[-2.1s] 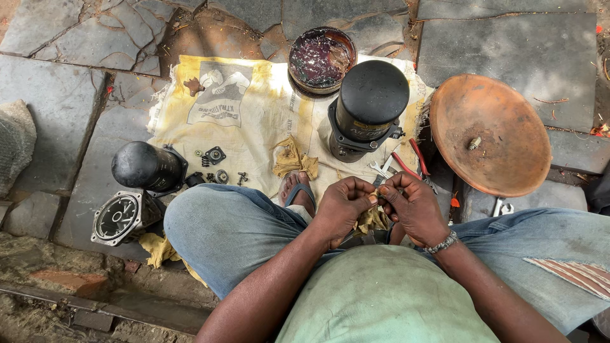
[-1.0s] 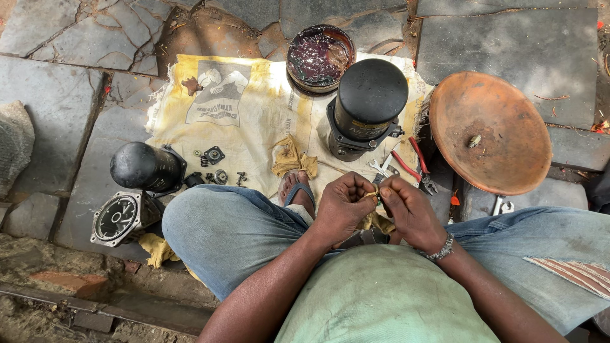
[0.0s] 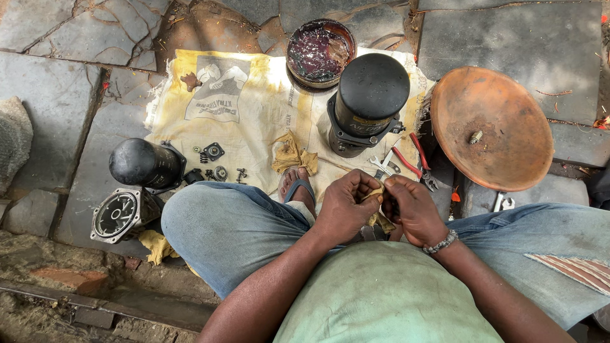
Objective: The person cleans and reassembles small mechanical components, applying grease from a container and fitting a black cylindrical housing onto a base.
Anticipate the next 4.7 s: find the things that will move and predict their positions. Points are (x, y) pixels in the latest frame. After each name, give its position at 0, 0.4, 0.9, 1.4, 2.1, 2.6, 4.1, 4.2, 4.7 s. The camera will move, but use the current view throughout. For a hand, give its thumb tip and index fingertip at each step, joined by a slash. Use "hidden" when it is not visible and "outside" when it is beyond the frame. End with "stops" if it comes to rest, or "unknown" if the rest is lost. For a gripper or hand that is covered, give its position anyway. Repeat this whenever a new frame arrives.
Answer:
stained yellow wiping rag: (377, 210) (367, 232) (364, 205) (384, 175) (407, 139) (402, 93) (396, 82) stops
handful of dark metal bolts: hidden (392, 194) (384, 204) (373, 202) hidden hidden hidden hidden hidden
left hand: (380, 199)/(378, 189) (382, 198)/(378, 192) (379, 203)/(371, 191) (364, 197)/(369, 184) (323, 136)/(321, 128) (329, 130)/(327, 123) (330, 132)/(328, 123) (333, 131)/(323, 124) (331, 127)/(326, 124)
right hand: (388, 183)/(383, 193) (403, 175)/(391, 178) (389, 184)/(376, 188) (373, 191)/(368, 194) (408, 134)/(413, 132) (399, 70)/(409, 78) (372, 80)/(395, 76) (371, 79)/(394, 78) (374, 77)/(392, 72)

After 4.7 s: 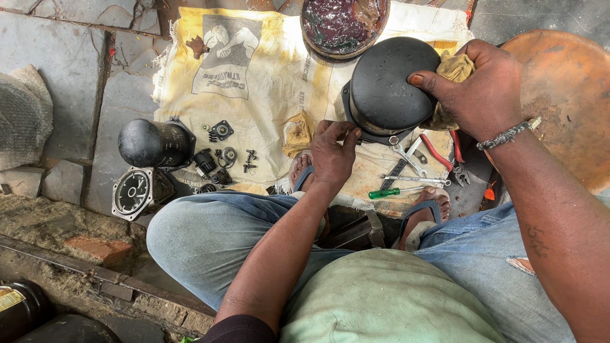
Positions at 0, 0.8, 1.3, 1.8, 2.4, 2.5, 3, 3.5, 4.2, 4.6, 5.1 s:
stained yellow wiping rag: (450, 86) (452, 82) (455, 87) (450, 94) (458, 121) (458, 124) (457, 125) (456, 131) (453, 142) (459, 161) (443, 189)
right hand: (418, 83)/(447, 73) (416, 80)/(450, 72) (420, 80)/(451, 70) (420, 84)/(456, 80) (438, 109)/(458, 102) (438, 114)/(457, 102) (438, 115)/(463, 104) (436, 121)/(459, 109) (438, 133)/(464, 120) (443, 152)/(469, 143) (435, 181)/(443, 172)

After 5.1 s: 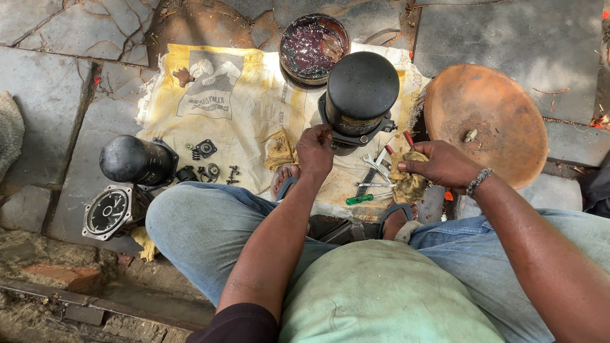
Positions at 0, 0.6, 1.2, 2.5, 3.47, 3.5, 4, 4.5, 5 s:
stained yellow wiping rag: (407, 176) (355, 195) (362, 177) (301, 168) (301, 168) (301, 168) (301, 168) (312, 158) (354, 169)
handful of dark metal bolts: hidden hidden (378, 182) (357, 176) (363, 166) (363, 166) hidden hidden hidden
left hand: (326, 137)/(328, 128) (324, 139)/(325, 126) (362, 163)/(354, 160) (347, 153)/(358, 163) (364, 162)/(362, 156) (364, 161)/(362, 156) (302, 176)/(297, 171) (297, 172)/(293, 159) (347, 173)/(343, 169)
right hand: (399, 169)/(404, 166) (354, 185)/(355, 185) (384, 154)/(367, 166) (362, 174)/(353, 167) (370, 154)/(371, 156) (370, 154)/(371, 156) (358, 170)/(355, 171) (350, 184)/(351, 181) (350, 185)/(346, 183)

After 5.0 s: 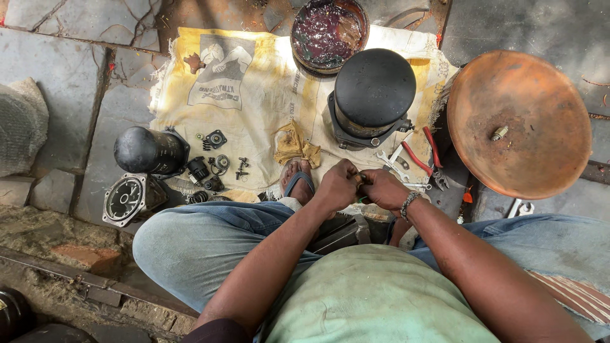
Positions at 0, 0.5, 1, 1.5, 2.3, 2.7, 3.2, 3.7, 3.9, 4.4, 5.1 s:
stained yellow wiping rag: (360, 183) (360, 224) (360, 219) (361, 214) (343, 191) (355, 174) (363, 177) (366, 187) (365, 195) (367, 199) (372, 202)
left hand: (356, 178)/(352, 174) (356, 201)/(355, 189) (363, 190)/(359, 195) (366, 192)/(360, 188) (325, 103)/(323, 99) (327, 102)/(332, 95) (339, 103)/(337, 96) (338, 88)/(338, 92) (344, 93)/(345, 94) (348, 93)/(345, 96) (349, 94)/(344, 96)
right hand: (358, 191)/(355, 187) (372, 194)/(365, 185) (374, 200)/(372, 188) (378, 193)/(375, 181) (370, 197)/(366, 180) (385, 182)/(382, 165) (395, 180)/(393, 163) (393, 184)/(390, 170) (392, 192)/(389, 179) (390, 198)/(388, 185) (392, 201)/(390, 189)

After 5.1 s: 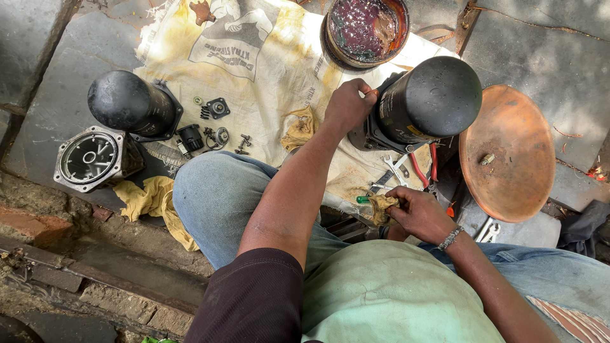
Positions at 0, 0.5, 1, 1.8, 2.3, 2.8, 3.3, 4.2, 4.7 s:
black cylindrical air dryer housing: (419, 104) (419, 104) (419, 104) (419, 104) (419, 104) (419, 104) (419, 104) (407, 108) (406, 109)
stained yellow wiping rag: (381, 208) (378, 208) (377, 213) outside outside outside hidden hidden hidden
left hand: (376, 93)/(367, 94) (370, 88)/(366, 89) (373, 101)/(377, 91) (315, 45)/(317, 50) unknown
right hand: (392, 210)/(389, 197) (389, 216)/(388, 203) (388, 219)/(385, 206) outside/(567, 333) outside outside outside (387, 81)/(380, 78) (384, 80)/(381, 76)

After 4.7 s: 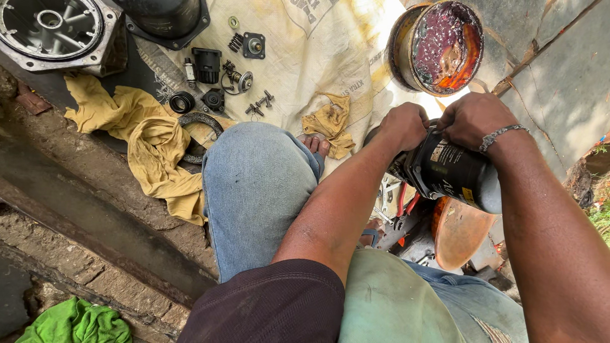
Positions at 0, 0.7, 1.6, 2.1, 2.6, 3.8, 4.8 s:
black cylindrical air dryer housing: (448, 167) (450, 168) (450, 170) (448, 171) (445, 175) (458, 148) (455, 144)
left hand: (421, 131)/(426, 127) (427, 129)/(430, 127) (424, 128)/(428, 127) (423, 129)/(426, 125) (425, 134)/(427, 127) (418, 135)/(425, 123) (404, 132)/(411, 122)
right hand: (447, 132)/(444, 125) (445, 135)/(450, 127) (441, 136)/(450, 128) (436, 139)/(444, 130) (438, 137)/(445, 135) (457, 172)/(539, 129) (449, 174)/(521, 116)

